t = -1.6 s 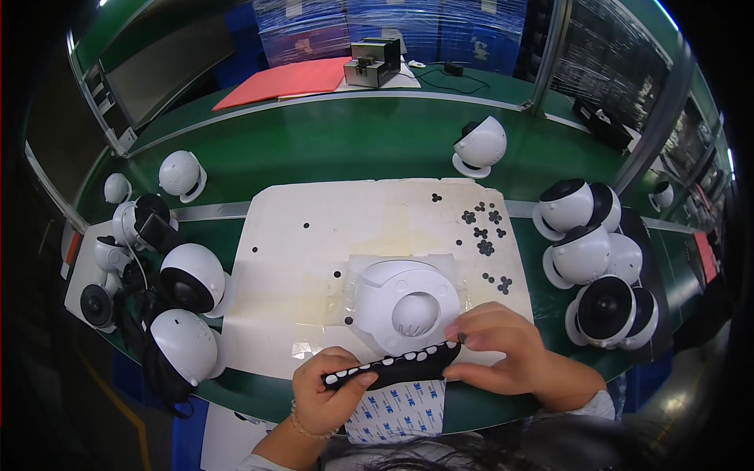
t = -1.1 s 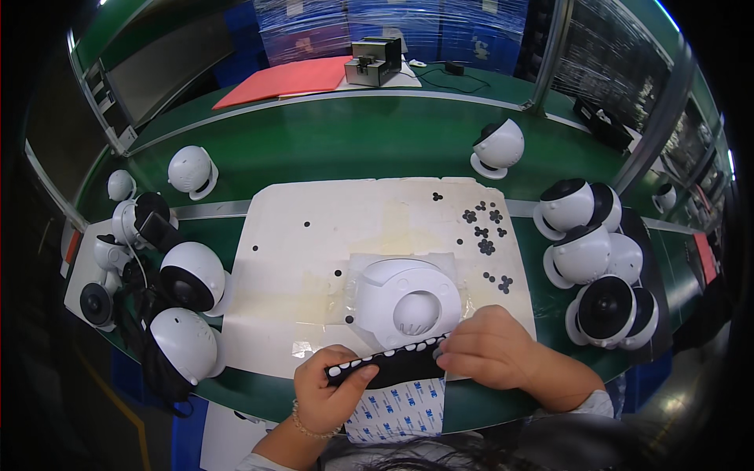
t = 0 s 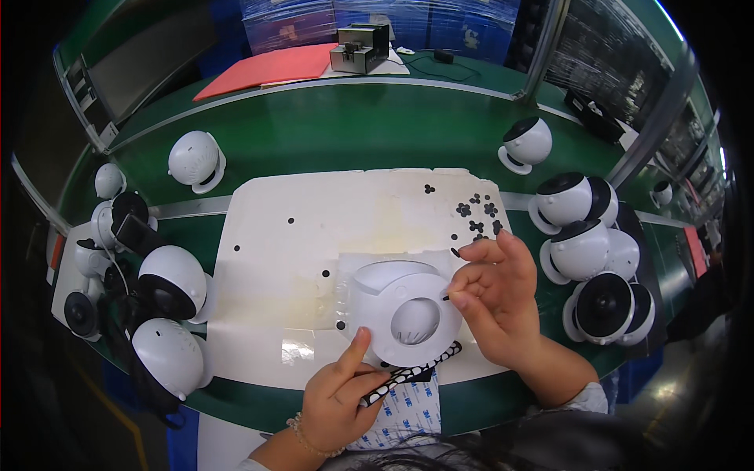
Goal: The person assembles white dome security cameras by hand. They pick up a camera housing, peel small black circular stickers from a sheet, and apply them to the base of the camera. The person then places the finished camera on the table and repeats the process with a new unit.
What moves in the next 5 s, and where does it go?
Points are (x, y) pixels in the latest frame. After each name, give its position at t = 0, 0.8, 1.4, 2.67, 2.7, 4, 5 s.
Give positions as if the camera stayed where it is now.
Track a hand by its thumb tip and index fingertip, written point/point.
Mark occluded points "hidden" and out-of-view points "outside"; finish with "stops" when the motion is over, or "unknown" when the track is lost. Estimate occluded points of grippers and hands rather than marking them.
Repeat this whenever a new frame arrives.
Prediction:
white dome camera: (403, 311) (397, 310) (390, 309) (397, 314) (399, 314) (399, 315) (581, 149)
left hand: (382, 386)/(377, 377) (377, 387)/(384, 372) (385, 385)/(383, 374) (395, 382)/(388, 372) (395, 382)/(388, 372) (393, 377)/(382, 370) (391, 411)/(401, 382)
right hand: (459, 301)/(490, 230) (420, 294)/(419, 235) (421, 346)/(418, 334) (448, 353)/(448, 344) (447, 352)/(447, 343) (436, 350)/(424, 319) (392, 193)/(396, 176)

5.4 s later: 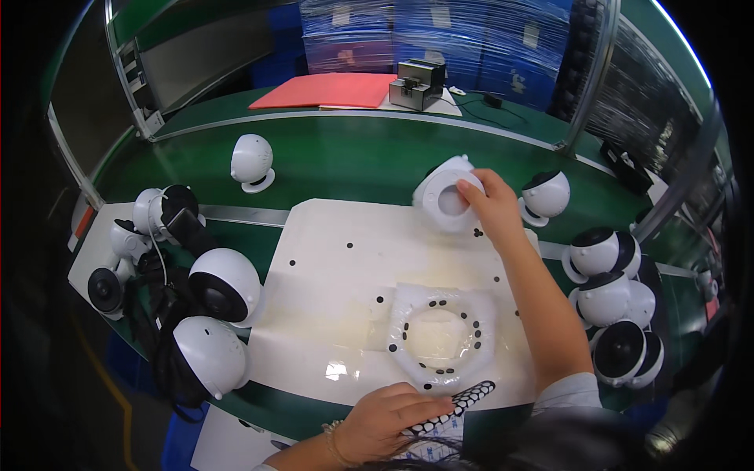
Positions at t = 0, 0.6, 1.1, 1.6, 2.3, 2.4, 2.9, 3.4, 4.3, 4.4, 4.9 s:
black sticker sheet: (454, 406) (436, 396) (432, 401) (433, 392) (433, 397) (441, 397) (433, 404) stops
white dome camera: (449, 194) (460, 331) (460, 331) (460, 331) (460, 331) (460, 331) (454, 339) stops
left hand: (416, 429)/(450, 403) (417, 407)/(417, 392) (415, 404)/(408, 394) (412, 400)/(403, 391) (420, 403)/(419, 388) (421, 405)/(428, 393) (406, 408)/(425, 397) (411, 412)/(428, 397) (406, 414)/(430, 395) (405, 414)/(428, 395) (417, 408)/(430, 395)
right hand: (463, 182)/(465, 179) (494, 383)/(519, 348) (485, 397)/(486, 395) (497, 393)/(504, 386) (475, 423)/(464, 434) (496, 361)/(511, 335) (503, 318)/(518, 254) (509, 325)/(523, 294) (480, 342)/(470, 326) (478, 356)/(475, 344) (463, 376)/(461, 373)

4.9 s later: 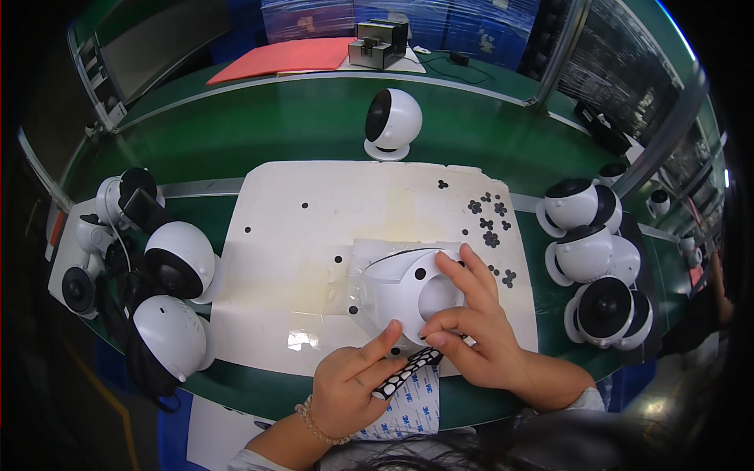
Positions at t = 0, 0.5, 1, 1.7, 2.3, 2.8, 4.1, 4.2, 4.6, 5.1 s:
black sticker sheet: (408, 370) (403, 376) (419, 361) (419, 360) (418, 372) (424, 371) (391, 369) (392, 371) (411, 372) (418, 372)
white dome camera: (415, 294) (423, 293) (428, 292) (428, 290) (423, 155) (611, 175) stops
white dome camera: (392, 121) (392, 121) (392, 121) (392, 121) (392, 121) (505, 137) (426, 281) stops
left hand: (386, 377)/(398, 362) (398, 378)/(397, 362) (396, 375)/(396, 359) (400, 373)/(398, 361) (398, 389)/(395, 374) (402, 395)/(411, 365) (392, 375)/(386, 360) stops
right hand: (431, 340)/(429, 336) (434, 372)/(434, 354) (469, 329)/(470, 319) (461, 340)/(469, 318) (443, 179)/(437, 165) (473, 164)/(486, 162) (425, 371)/(424, 364) (423, 370)/(423, 360) (416, 379)/(408, 361) (422, 381)/(436, 352)

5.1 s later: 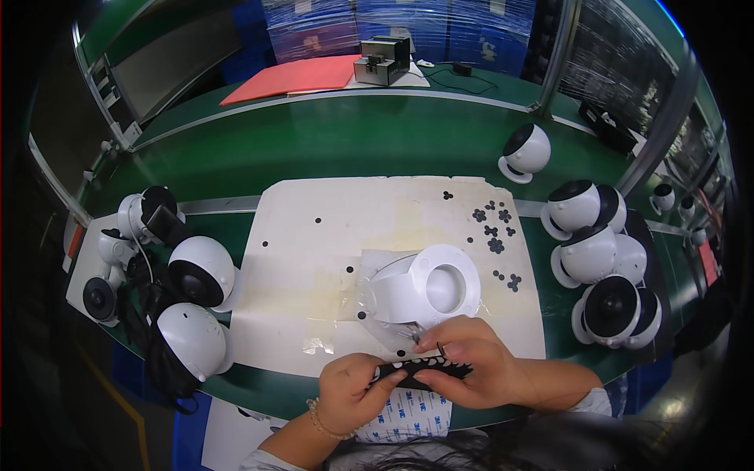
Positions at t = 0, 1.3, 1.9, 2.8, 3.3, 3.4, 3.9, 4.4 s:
black sticker sheet: (421, 371) (434, 367) (436, 367) (436, 366) (432, 367) (432, 365) (435, 363) (438, 360)
left hand: (402, 375)/(394, 365) (408, 377)/(397, 372) (412, 381)/(409, 365) stops
right hand: (423, 379)/(431, 348) (468, 277)/(475, 225) (452, 289)/(461, 228) (455, 322)/(456, 303) (445, 340)/(444, 336) (445, 340)/(445, 336) (448, 353)/(451, 333) (449, 375)/(450, 372)

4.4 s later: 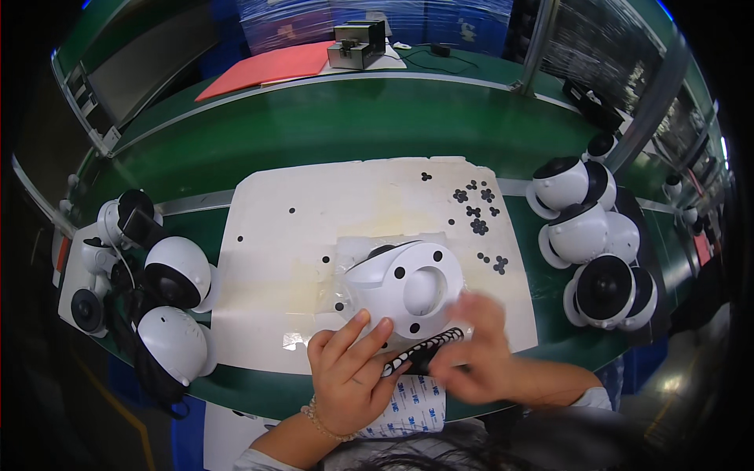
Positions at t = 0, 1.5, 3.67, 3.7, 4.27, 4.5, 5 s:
black sticker sheet: (422, 352) (430, 369) (383, 365) (383, 364) (386, 352) (395, 354) (383, 363)
white dome camera: (404, 288) (433, 165) (579, 128) stops
left hand: (397, 364)/(391, 355) (407, 400)/(414, 376) (376, 370)/(372, 355) (375, 369)/(371, 355) (370, 361)/(359, 353) (379, 364)/(374, 353) (380, 369)/(380, 353)
right hand: (433, 369)/(434, 365) (473, 163)/(463, 165) (435, 358)/(430, 348) (436, 358)/(432, 353) (447, 345)/(445, 340) (434, 361)/(438, 354) (420, 383)/(409, 363)

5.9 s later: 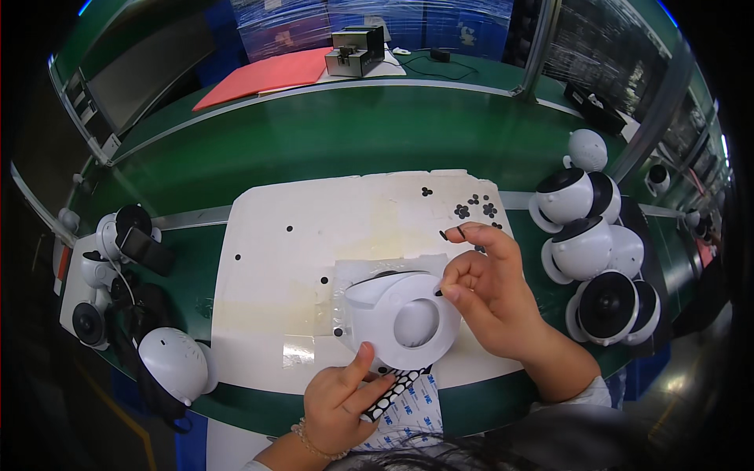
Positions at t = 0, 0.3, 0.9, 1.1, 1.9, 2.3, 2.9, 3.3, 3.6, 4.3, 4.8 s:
black sticker sheet: (397, 389) (397, 388) (400, 386) (401, 385) (395, 384) (394, 380) (397, 377) (404, 374) (403, 373) (427, 389) (442, 387)
white dome camera: (402, 318) (402, 317) (396, 317) (398, 318) (388, 322) (394, 319) (396, 318) (402, 316) (400, 316) (452, 160) (456, 153)
left hand: (373, 397)/(388, 378) (370, 396)/(388, 376) (374, 397)/(390, 377) (375, 398)/(391, 378) (381, 393)/(384, 377) (383, 384)/(381, 375) (383, 386)/(380, 374) (380, 385)/(375, 374) (382, 383)/(377, 372) (399, 407)/(411, 393) (417, 423)/(428, 408)
right hand: (453, 292)/(458, 233) (458, 295)/(458, 257) (410, 303)/(412, 241) (411, 308)/(409, 263) (411, 356)/(410, 353) (423, 361)/(414, 347) (433, 370)/(439, 362) (445, 346)/(446, 339) (446, 350)/(449, 341) (480, 178)/(476, 164) (297, 328)/(283, 321)

